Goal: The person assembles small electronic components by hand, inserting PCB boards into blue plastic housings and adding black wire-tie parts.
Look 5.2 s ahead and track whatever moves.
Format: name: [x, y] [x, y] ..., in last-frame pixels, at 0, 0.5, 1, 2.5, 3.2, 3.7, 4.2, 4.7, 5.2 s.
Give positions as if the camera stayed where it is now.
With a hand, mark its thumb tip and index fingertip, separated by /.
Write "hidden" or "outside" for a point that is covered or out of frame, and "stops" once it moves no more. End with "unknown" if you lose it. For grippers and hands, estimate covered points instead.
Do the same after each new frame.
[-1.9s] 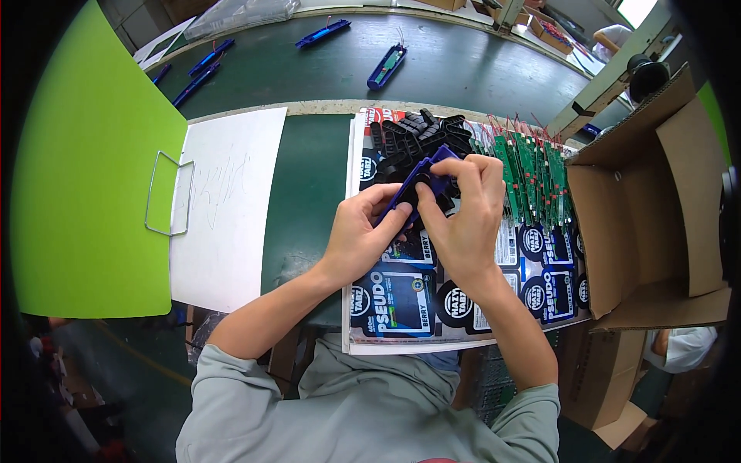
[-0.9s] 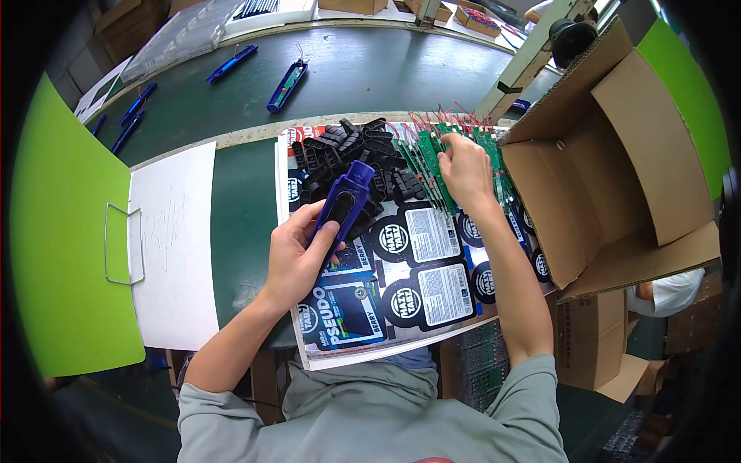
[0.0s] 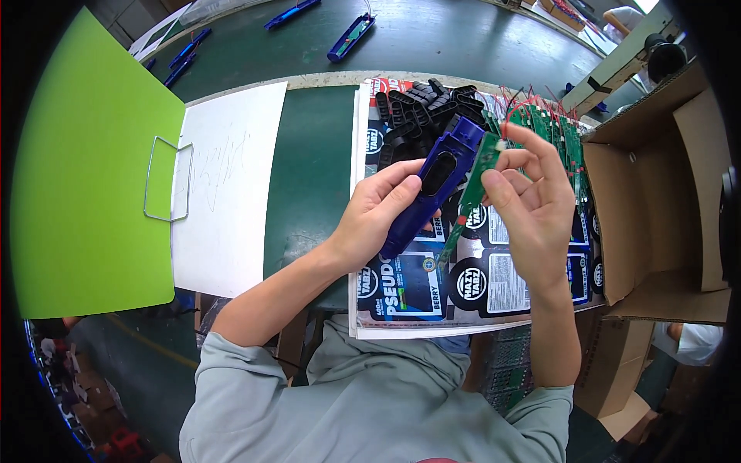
blue plastic housing: [433, 185] [438, 180] [435, 179] [398, 160] [337, 134] [391, 88] [493, 44] [466, 50] [445, 37]
green circuit board with wires: [472, 192] [443, 193] [434, 199] [395, 153] [331, 126] [378, 82] [485, 41] [459, 48] [443, 38]
black oval insert: hidden hidden hidden hidden [492, 159] [504, 187] [503, 197] [502, 205] [506, 201]
left hand: [416, 175]/[436, 163] [417, 176]/[436, 161] [416, 175]/[439, 162] [400, 166]/[407, 138] [356, 138]/[360, 120] [434, 86]/[435, 66] [513, 42]/[511, 34] [475, 42]/[474, 37] [497, 40]/[493, 31]
right hand: [489, 176]/[504, 131] [462, 183]/[473, 149] [450, 189]/[460, 157] [472, 172]/[480, 151] [491, 189]/[497, 164] [507, 202]/[514, 182] [499, 209]/[506, 186] [498, 215]/[503, 190] [500, 212]/[507, 186]

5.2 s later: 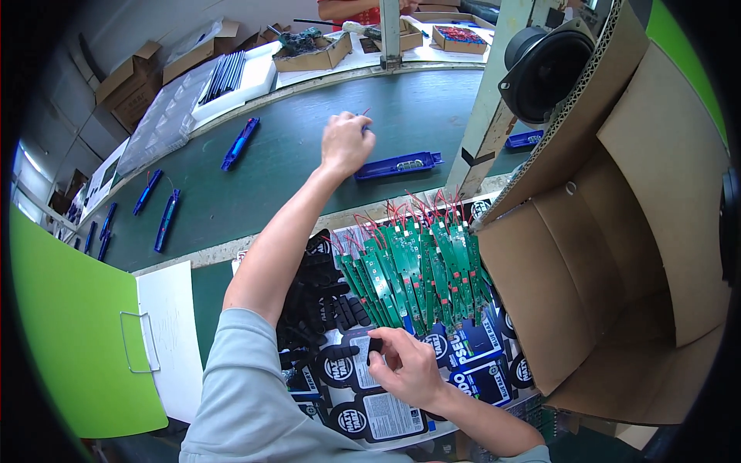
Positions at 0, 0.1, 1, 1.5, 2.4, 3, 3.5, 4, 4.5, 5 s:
blue plastic housing: [398, 166] [398, 166] [322, 342] [330, 350] [329, 347] [337, 348] [357, 315] [343, 310] [337, 336] [324, 354]
green circuit board with wires: hidden hidden hidden hidden hidden hidden hidden [449, 269] [353, 370] [315, 384]
black oval insert: [375, 345] [377, 345] [387, 326] [325, 363] [330, 345] [331, 354] [331, 349] [331, 344] [331, 339] [323, 348]
left hand: [368, 132]/[364, 121] [394, 150]/[388, 140] [316, 354]/[320, 336] [328, 367]/[332, 342] [328, 360]/[332, 339] [329, 364]/[327, 344] [339, 342]/[343, 330] [330, 343]/[330, 326] [329, 356]/[336, 335] [306, 357]/[329, 338]
right hand: [372, 355]/[372, 331] [374, 353]/[375, 331] [394, 325]/[397, 309] [337, 362]/[338, 356] [420, 285]/[428, 271] [453, 225]/[462, 211] [488, 183]/[487, 155] [465, 245]/[478, 200] [365, 363]/[371, 332] [327, 375]/[327, 355]

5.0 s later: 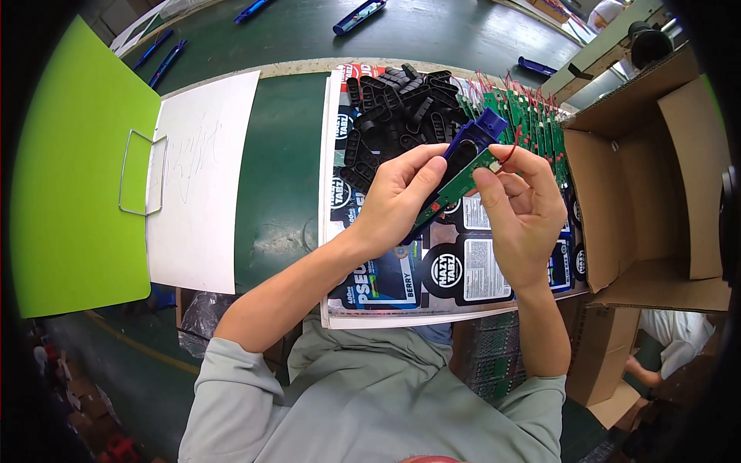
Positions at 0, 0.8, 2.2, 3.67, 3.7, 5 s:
blue plastic housing: [456, 166] [454, 169] [448, 180] [373, 123] [372, 123] [523, 60]
green circuit board with wires: [453, 191] [449, 189] [444, 185] [375, 116] [374, 114] [527, 54]
left hand: [443, 159]/[461, 152] [443, 161]/[460, 155] [438, 162]/[456, 157] [377, 121]/[383, 102] [376, 121]/[381, 103] [517, 55]/[516, 53]
right hand: [477, 176]/[492, 147] [467, 178]/[479, 149] [464, 168]/[477, 141] [452, 185]/[454, 162] [458, 180]/[458, 154] [453, 210]/[460, 189]

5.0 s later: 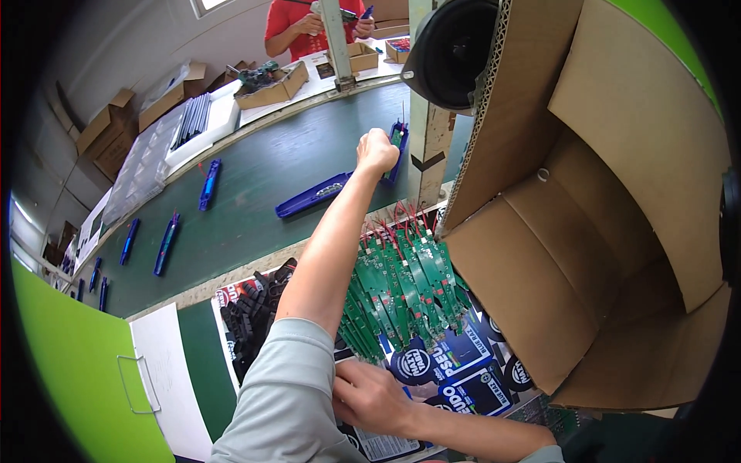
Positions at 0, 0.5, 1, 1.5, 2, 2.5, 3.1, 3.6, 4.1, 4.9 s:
blue plastic housing: [396, 150] [365, 163] stops
blue plastic housing: [315, 196] [310, 199] [197, 247] [237, 424] [242, 433] [240, 443] [265, 431] [261, 428] [252, 425] [234, 437]
green circuit board with wires: [397, 141] [366, 161] stops
green circuit board with wires: hidden hidden hidden hidden hidden hidden hidden [428, 263] [366, 373] [297, 410]
black oval insert: hidden hidden [347, 362] [353, 344] [312, 376] [313, 374] [320, 370] [317, 373] [314, 367] [307, 370]
left hand: [387, 150]/[388, 145] [332, 172]/[327, 164] [251, 178]/[257, 181] [304, 375]/[307, 344] [319, 385]/[321, 357] [309, 383]/[308, 369] [314, 385]/[317, 367] [313, 387]/[316, 368] [311, 384]/[319, 364] [288, 380]/[308, 359]
right hand: [332, 397]/[328, 382] [334, 384]/[326, 374] [348, 366]/[341, 356] [360, 343]/[360, 329] [322, 367]/[323, 360] [313, 371]/[320, 343] [408, 268]/[414, 263] [414, 251]/[417, 226] [366, 361]/[380, 316] [308, 400]/[305, 384]

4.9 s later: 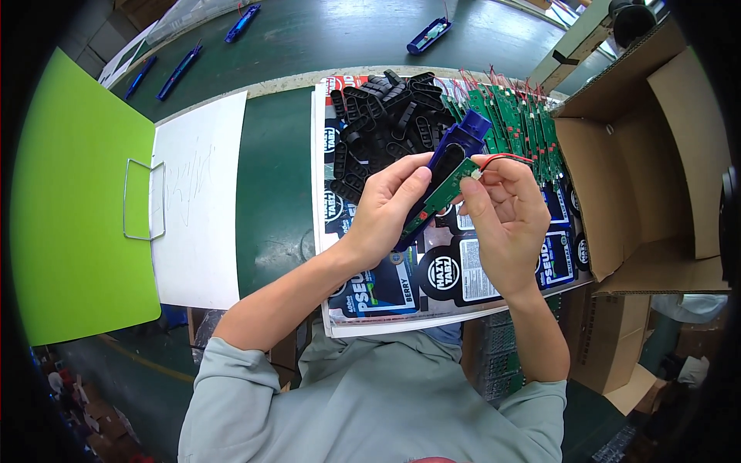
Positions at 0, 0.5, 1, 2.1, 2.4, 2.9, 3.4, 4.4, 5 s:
blue plastic housing: [443, 171] [445, 175] [441, 179] [448, 180] [410, 138] [364, 126] [367, 121] [343, 122] [377, 130]
green circuit board with wires: [440, 199] [443, 194] [439, 194] [446, 177] [411, 131] [366, 118] [369, 113] [345, 116] [379, 121]
left hand: [425, 169]/[444, 157] [428, 170]/[445, 156] [429, 170]/[448, 160] [439, 194]/[447, 167] [408, 144]/[415, 124] [369, 127]/[374, 110] [369, 132]/[373, 122] [342, 122]/[349, 109] [379, 134]/[383, 122]
right hand: [465, 184]/[475, 161] [470, 179]/[473, 156] [462, 183]/[468, 162] [451, 177]/[475, 144] [458, 180]/[475, 152] [407, 198]/[408, 187] [414, 276]/[411, 264] outside [453, 234]/[453, 219]

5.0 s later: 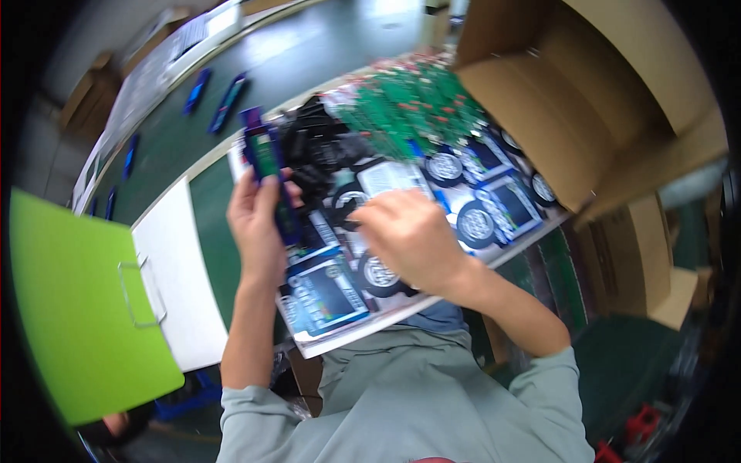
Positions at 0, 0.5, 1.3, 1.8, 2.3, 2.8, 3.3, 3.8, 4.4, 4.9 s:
blue plastic housing: [270, 174] [273, 180] [276, 184] [285, 181] [283, 169] [281, 173] [269, 175] [274, 81] [322, 50] [320, 55]
green circuit board with wires: [267, 166] [271, 173] [274, 177] [281, 174] [281, 168] [280, 173] [267, 168] [274, 73] [322, 43] [323, 49]
black oval insert: hidden [334, 216] [326, 193] [332, 185] [356, 175] [353, 174] [352, 167] [346, 179] [342, 190] [337, 191]
left hand: [271, 176]/[274, 163] [272, 182]/[274, 164] [274, 185]/[280, 175] [284, 183]/[282, 163] [280, 182]/[279, 160] [278, 186]/[279, 165] [270, 177]/[274, 158] [275, 75]/[278, 66] [323, 46]/[318, 46] [319, 49]/[313, 44]
right hand: [371, 231]/[361, 219] [334, 223]/[334, 205] [328, 199]/[325, 183] [340, 191]/[332, 177] [361, 177]/[354, 164] [358, 179]/[349, 167] [354, 172]/[352, 159] [346, 183]/[343, 172] [342, 195]/[338, 182] [342, 194]/[338, 184]

